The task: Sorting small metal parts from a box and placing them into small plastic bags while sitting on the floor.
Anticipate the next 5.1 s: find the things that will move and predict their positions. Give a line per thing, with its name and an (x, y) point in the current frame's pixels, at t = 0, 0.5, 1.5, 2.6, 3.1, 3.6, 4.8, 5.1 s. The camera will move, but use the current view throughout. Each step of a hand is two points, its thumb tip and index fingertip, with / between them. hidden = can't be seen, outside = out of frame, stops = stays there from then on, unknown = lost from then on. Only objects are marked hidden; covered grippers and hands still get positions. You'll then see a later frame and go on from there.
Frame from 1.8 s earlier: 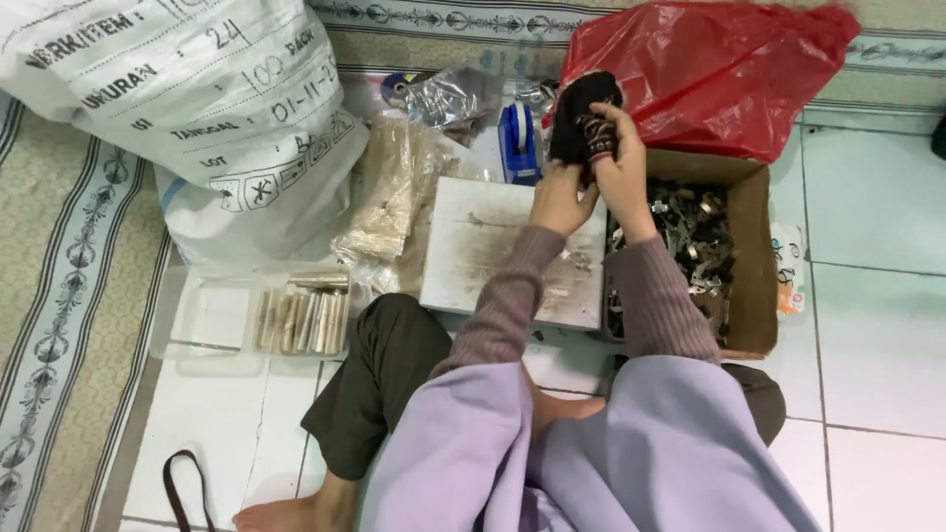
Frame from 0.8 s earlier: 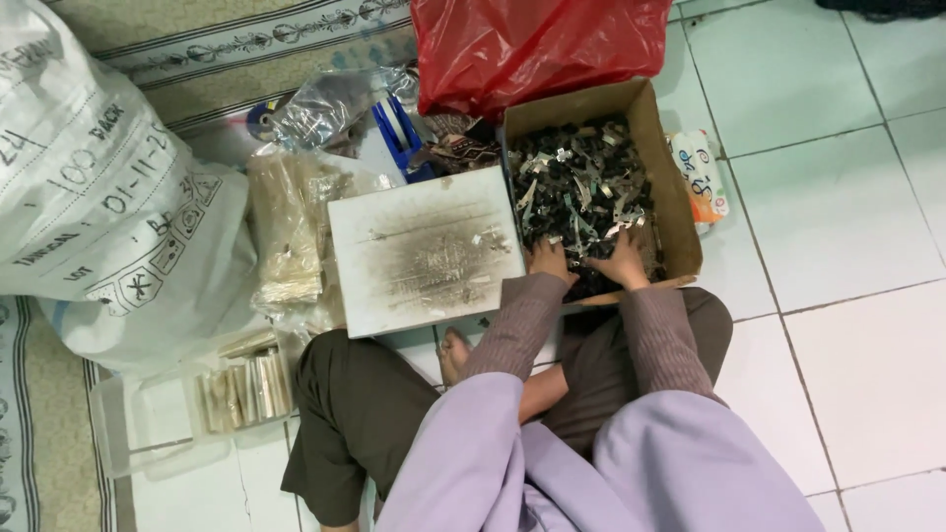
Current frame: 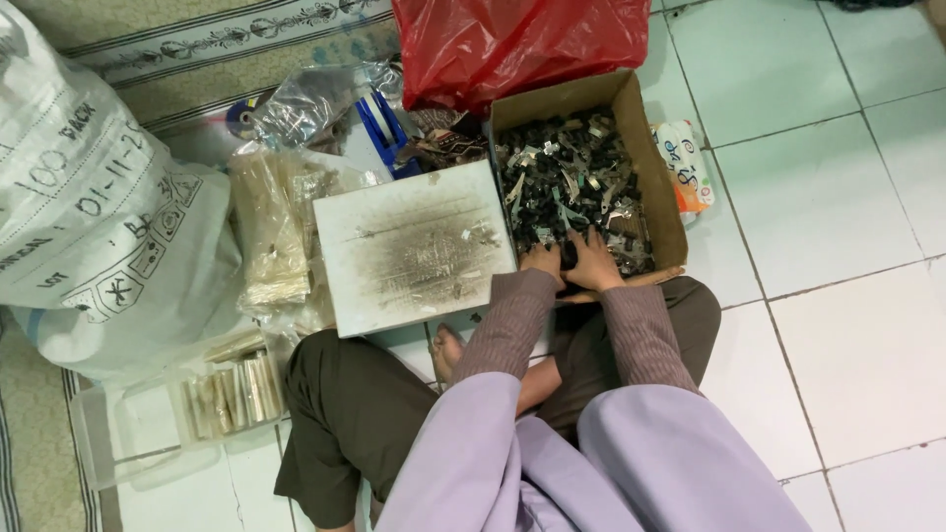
left hand: (556, 282)/(552, 249) (560, 284)/(549, 246) (559, 274)/(555, 237) (549, 270)/(553, 241) (553, 262)/(555, 236) (549, 267)/(554, 250) (568, 217)/(556, 213) (569, 220)/(565, 211)
right hand: (558, 275)/(572, 231) (568, 268)/(588, 247) (577, 253)/(583, 223) (580, 252)/(589, 244) (569, 260)/(576, 229) (571, 264)/(577, 238) (596, 217)/(598, 211) (579, 219)/(576, 210)

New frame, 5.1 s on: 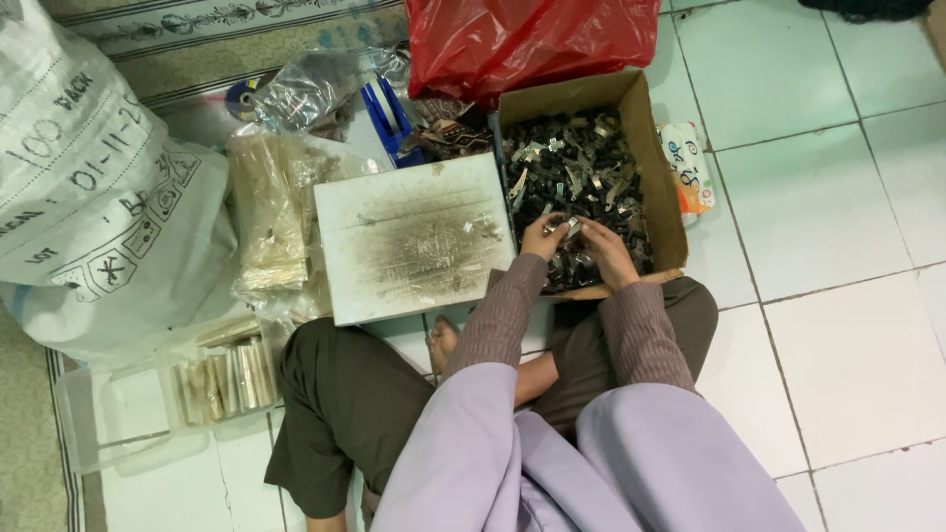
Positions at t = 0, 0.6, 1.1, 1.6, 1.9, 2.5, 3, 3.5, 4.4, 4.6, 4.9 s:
small bunch of metal clips: (568, 225) (568, 227) (570, 227) (572, 229) (570, 233) (572, 229) (563, 230) (467, 211) (458, 223) (454, 217) (455, 214)
left hand: (569, 225)/(565, 216) (573, 233)/(557, 215) (565, 224)/(565, 222) (565, 230)/(562, 227) (565, 238)/(562, 230) (566, 225)/(560, 226) (560, 228)/(549, 230) (464, 218)/(452, 207) (460, 227)/(462, 211) (453, 221)/(446, 200) (461, 217)/(453, 207)
right hand: (580, 225)/(576, 215) (578, 231)/(578, 225) (591, 223)/(590, 219) (588, 225)/(590, 223) (577, 236)/(577, 229) (586, 226)/(587, 223) (575, 224)/(577, 219) (489, 202)/(492, 200) (467, 225)/(463, 219) (472, 220)/(469, 214) (478, 214)/(474, 205)

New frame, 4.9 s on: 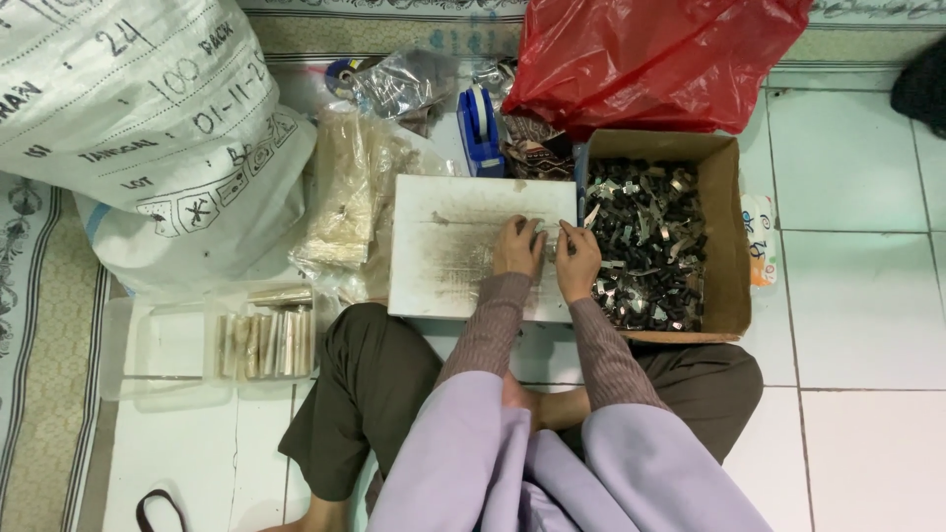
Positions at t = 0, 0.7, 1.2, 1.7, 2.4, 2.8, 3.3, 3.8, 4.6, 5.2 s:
left hand: (543, 232)/(536, 221) (536, 231)/(535, 220) (538, 232)/(535, 226) (537, 229)/(533, 225) (529, 226)/(520, 217) (620, 250)/(621, 244) (603, 314)/(609, 303) (599, 305)/(600, 299) (602, 328)/(592, 325) (601, 312)/(606, 309)
right hand: (561, 234)/(559, 224) (548, 241)/(548, 225) (547, 236)/(550, 225) (541, 238)/(546, 226) (577, 233)/(578, 218) (653, 275)/(649, 272) (626, 310)/(629, 296) (620, 310)/(626, 295) (623, 316)/(630, 294) (618, 314)/(617, 301)

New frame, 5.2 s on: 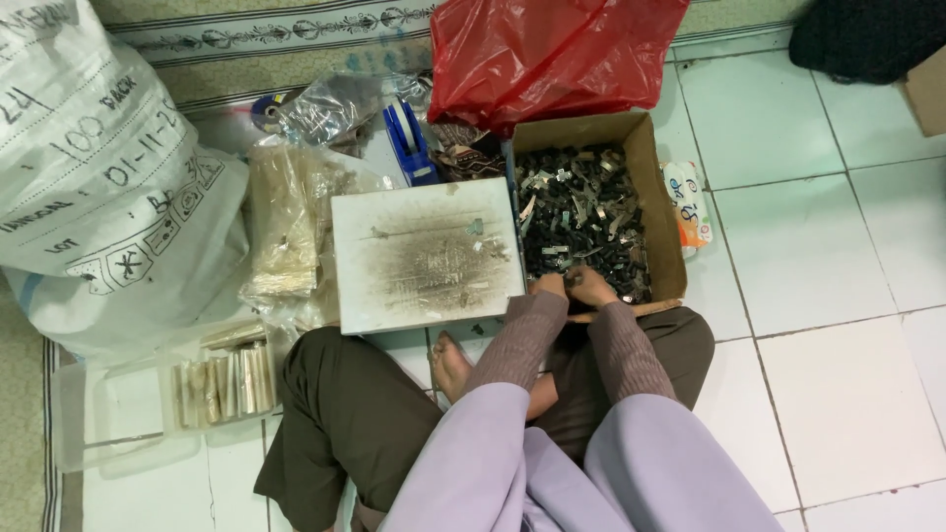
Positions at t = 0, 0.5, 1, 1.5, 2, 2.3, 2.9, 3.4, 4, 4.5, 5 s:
small bunch of metal clips: hidden (573, 249) (573, 249) (571, 247) (571, 244) (569, 244) (556, 247) (558, 244) (559, 245) (565, 249) (472, 246)
left hand: (554, 292)/(558, 290) (568, 251)/(559, 243) (578, 248)/(571, 244) (579, 249)/(573, 243) (571, 245)/(570, 233) (572, 245)/(571, 236) (561, 239)/(557, 239) (564, 237)/(561, 235) (564, 239)/(561, 237) (565, 240)/(562, 240) (483, 245)/(478, 242)
right hand: (567, 291)/(565, 280) (590, 252)/(610, 240) (581, 251)/(578, 248) (579, 251)/(575, 241) (598, 242)/(594, 239) (596, 242)/(594, 239) (562, 278)/(569, 266) (571, 281)/(568, 274) (555, 285)/(554, 270) (574, 263)/(573, 256) (576, 246)/(576, 243)

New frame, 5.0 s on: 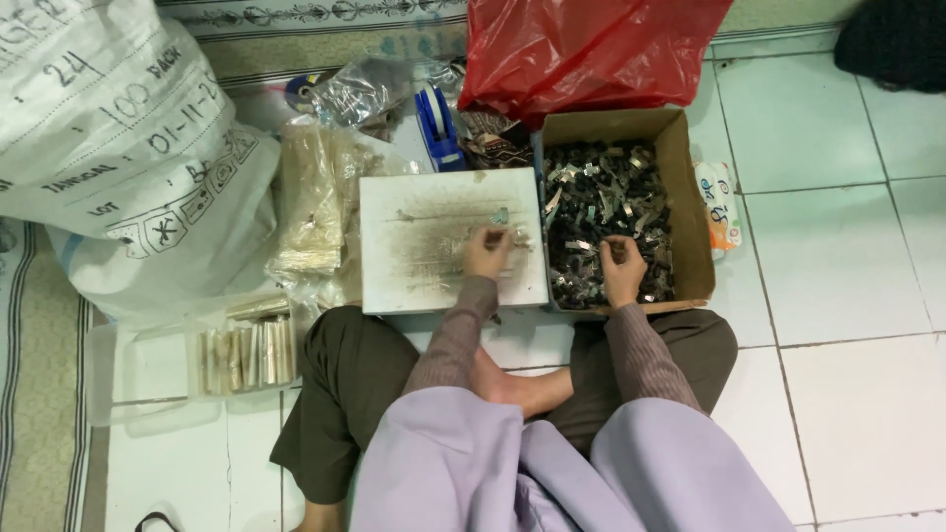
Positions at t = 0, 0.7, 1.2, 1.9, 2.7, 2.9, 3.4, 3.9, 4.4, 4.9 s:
small bunch of metal clips: (501, 236) (470, 234) (467, 228) stops
left hand: (512, 236)/(506, 233) (463, 231)/(453, 224) (462, 234)/(459, 222) (465, 235)/(452, 221) (468, 229)/(455, 220) (467, 230)/(449, 219) (523, 225)/(517, 215) (564, 301)/(561, 294) (562, 294)/(565, 293) (566, 287)/(566, 289)
right hand: (606, 243)/(606, 240) (479, 234)/(476, 228) (480, 243)/(470, 228) (500, 235)/(496, 218) (494, 228)/(496, 220) (506, 229)/(504, 220) (596, 255)/(594, 255) (575, 289)/(576, 286) (585, 286)/(582, 280) (575, 287)/(572, 283)

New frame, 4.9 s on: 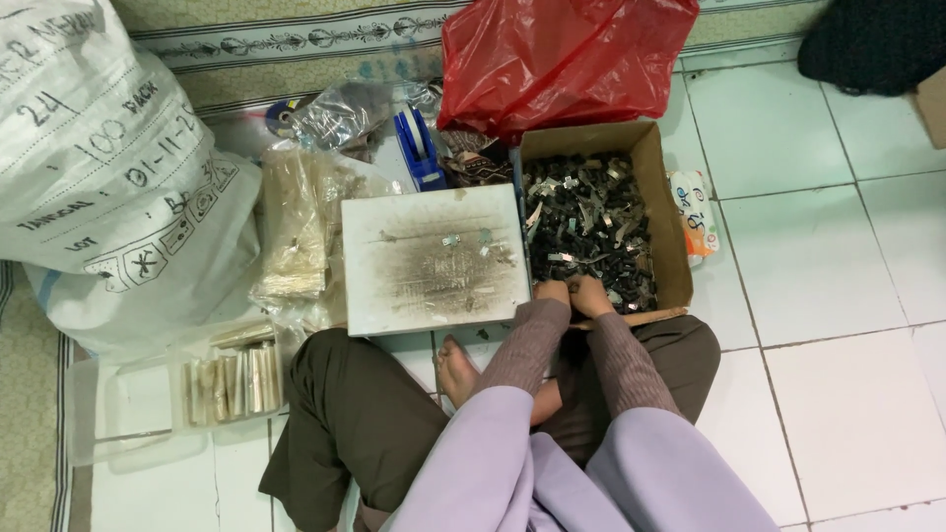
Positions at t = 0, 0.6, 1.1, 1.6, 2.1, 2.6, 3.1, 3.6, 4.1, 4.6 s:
left hand: (560, 291)/(560, 293) (579, 252)/(576, 250) (573, 250)/(567, 236) (564, 302)/(560, 282) (561, 297)/(560, 296) (559, 290)/(559, 295) (553, 293)/(559, 300) (571, 271)/(567, 265) (596, 268)/(583, 263) (585, 260)/(583, 257)
right hand: (569, 291)/(565, 287) (597, 256)/(601, 246) stops

